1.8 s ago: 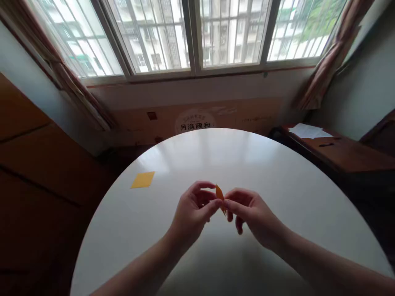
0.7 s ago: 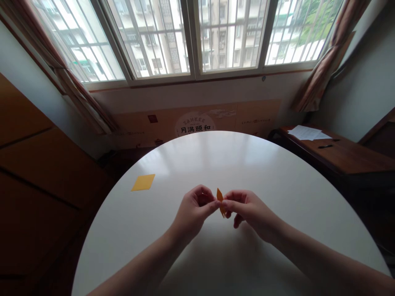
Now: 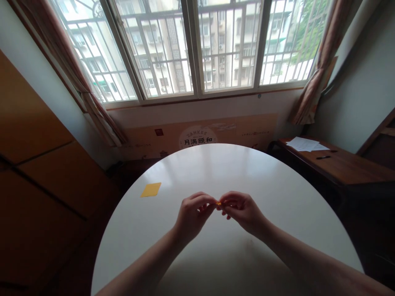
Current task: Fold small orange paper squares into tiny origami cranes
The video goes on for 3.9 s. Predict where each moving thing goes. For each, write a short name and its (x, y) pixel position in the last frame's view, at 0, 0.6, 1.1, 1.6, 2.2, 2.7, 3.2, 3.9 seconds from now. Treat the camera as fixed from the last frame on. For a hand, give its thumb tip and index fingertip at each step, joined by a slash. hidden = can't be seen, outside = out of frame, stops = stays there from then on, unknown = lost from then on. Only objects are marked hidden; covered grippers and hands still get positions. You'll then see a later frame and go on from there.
left hand: (216, 203)/(218, 206) (217, 202)/(222, 203) (215, 214)/(218, 210) (216, 209)/(217, 211) (216, 207)/(217, 211) (213, 208)/(220, 210) (215, 213)/(222, 211) (216, 209)/(218, 215)
right hand: (219, 207)/(219, 206) (223, 207)/(222, 203) (223, 216)/(218, 208) (221, 215)/(217, 211) (220, 219)/(217, 211) (220, 214)/(219, 208) (221, 211)/(222, 208) (218, 219)/(218, 212)

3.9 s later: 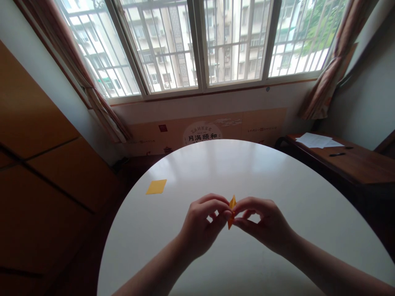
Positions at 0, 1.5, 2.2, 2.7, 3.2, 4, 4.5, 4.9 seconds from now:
left hand: (231, 212)/(233, 219) (233, 212)/(232, 217) (234, 220)/(237, 217) (233, 221)/(238, 218) (235, 219)/(236, 221) (235, 218)/(237, 216) (233, 213)/(236, 216) (236, 212)/(232, 201)
right hand: (233, 223)/(232, 215) (231, 222)/(229, 216) (233, 223)/(231, 219) (237, 220)/(237, 220) (239, 220)/(239, 222) (241, 220)/(236, 219) (239, 218)/(235, 219) (237, 217)/(237, 216)

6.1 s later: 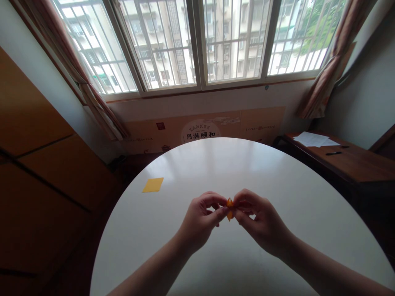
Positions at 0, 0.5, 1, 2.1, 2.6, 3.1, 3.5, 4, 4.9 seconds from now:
folded orange paper crane: (230, 209) (228, 208) (228, 207) (229, 201) (231, 199) (231, 206) (229, 205) (226, 209) (227, 206)
left hand: (234, 209)/(231, 208) (231, 206)/(230, 208) (228, 200)/(229, 206) (227, 204)/(228, 207) (230, 204)/(229, 204) (227, 208)/(229, 206) (222, 196)/(214, 200) (229, 206)/(228, 209) (225, 208)/(233, 211)
right hand: (232, 211)/(233, 210) (231, 211)/(230, 207) (228, 205)/(227, 210) (226, 207)/(225, 210) (228, 204)/(226, 210) (231, 206)/(228, 208) (235, 211)/(229, 213) (232, 215)/(226, 216) (228, 213)/(229, 214)

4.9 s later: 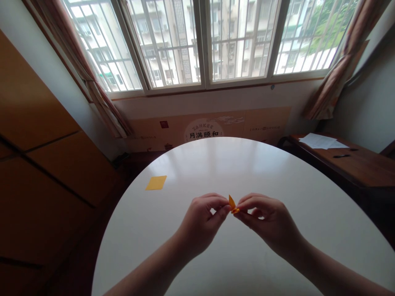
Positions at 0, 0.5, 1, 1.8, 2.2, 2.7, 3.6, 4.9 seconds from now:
left hand: (231, 208)/(239, 212) (230, 208)/(235, 217) (231, 211)/(237, 216) (233, 211)/(238, 215) (236, 212)/(235, 215) (235, 209)/(230, 215) (231, 206)/(231, 211) (238, 210)/(235, 212)
right hand: (234, 214)/(235, 215) (233, 210)/(235, 212) (232, 211)/(235, 211) (232, 211)/(232, 209) (232, 212)/(233, 213) (231, 213)/(229, 212) (229, 211)/(227, 209) (233, 210)/(230, 210)

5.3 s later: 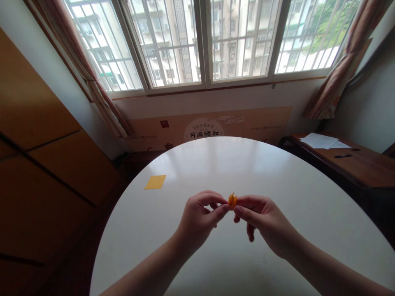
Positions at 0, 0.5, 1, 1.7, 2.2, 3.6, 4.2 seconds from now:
left hand: (231, 206)/(230, 207) (229, 210)/(237, 213) (226, 208)/(225, 208) (227, 207)/(225, 205) (235, 208)/(220, 208) (229, 207)/(232, 206) (230, 207)/(233, 215)
right hand: (231, 212)/(225, 204) (231, 218)/(227, 207) (230, 212)/(227, 211) (231, 212)/(231, 211) (232, 207)/(245, 208) (232, 208)/(243, 208) (232, 208)/(239, 208)

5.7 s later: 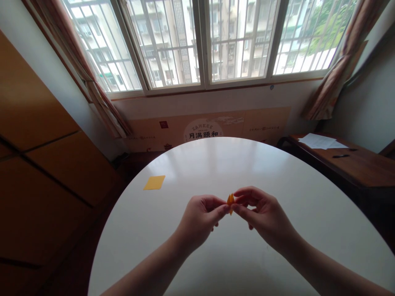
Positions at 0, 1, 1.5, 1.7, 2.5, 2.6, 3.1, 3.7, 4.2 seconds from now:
left hand: (234, 207)/(232, 213) (227, 203)/(231, 208) (230, 206)/(232, 212) (230, 201)/(228, 206) (233, 202)/(233, 205) (232, 200)/(232, 206) (230, 202)/(229, 207) (227, 206)/(230, 210) (227, 207)/(233, 213)
right hand: (231, 207)/(233, 200) (227, 208)/(227, 209) (230, 210)/(228, 213) (228, 208)/(227, 209) (228, 209)/(227, 211) (227, 209)/(228, 212) (226, 209)/(228, 207) stops

